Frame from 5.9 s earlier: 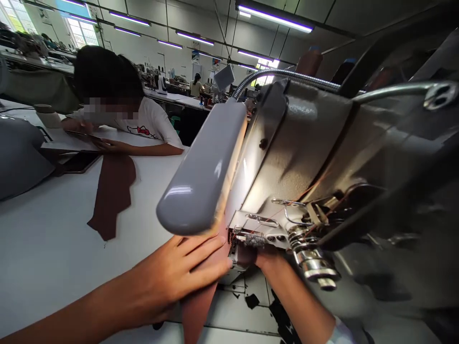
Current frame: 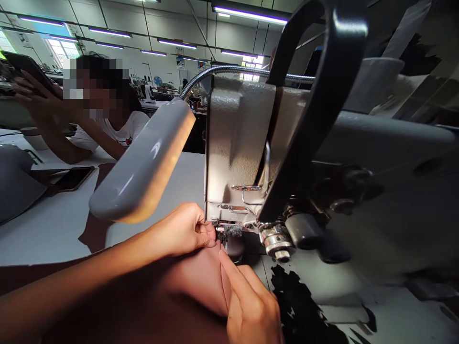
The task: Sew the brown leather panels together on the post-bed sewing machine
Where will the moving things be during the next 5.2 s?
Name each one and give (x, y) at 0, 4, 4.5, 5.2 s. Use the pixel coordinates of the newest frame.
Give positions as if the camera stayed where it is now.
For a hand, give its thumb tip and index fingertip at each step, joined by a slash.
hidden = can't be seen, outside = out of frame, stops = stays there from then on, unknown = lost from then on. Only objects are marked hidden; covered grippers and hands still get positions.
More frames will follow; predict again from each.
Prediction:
curved brown leather panel: (179, 296) (208, 278) (213, 280) (148, 288)
left hand: (209, 237)/(209, 235) (205, 262)/(223, 255) (195, 261)/(223, 256) (227, 294)/(227, 269)

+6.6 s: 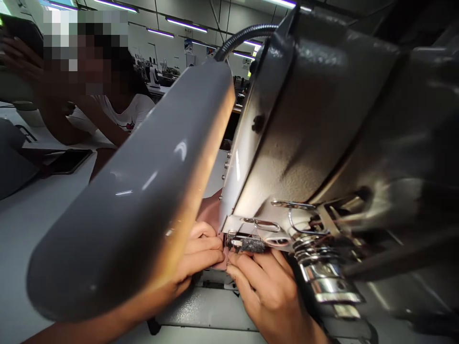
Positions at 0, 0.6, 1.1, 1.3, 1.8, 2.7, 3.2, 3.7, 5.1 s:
curved brown leather panel: (207, 212) (161, 216) (157, 238) (157, 238) (157, 238) (157, 238) (140, 233) (147, 227) (126, 246)
small black fabric tab: hidden (256, 295) (253, 299) (254, 301) (238, 295) (220, 282) hidden hidden hidden
left hand: (207, 253)/(226, 271) (207, 234)/(222, 250) (206, 273)/(227, 274) (226, 326)/(239, 322) (226, 297)/(228, 311) (196, 288)/(215, 287) (198, 260)/(215, 262) (201, 243)/(225, 233) (206, 234)/(212, 239)
right hand: (239, 267)/(229, 258) (273, 285)/(270, 293) (262, 299)/(253, 297) (262, 304)/(255, 304) (253, 294)/(245, 305) (236, 320)/(229, 289) (248, 304)/(235, 313) (245, 309)/(226, 306) (259, 292)/(246, 299)

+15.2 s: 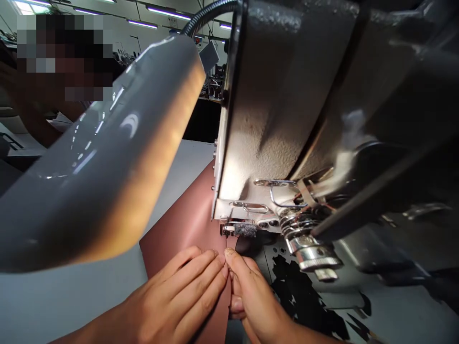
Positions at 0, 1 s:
curved brown leather panel: (190, 239) (193, 268)

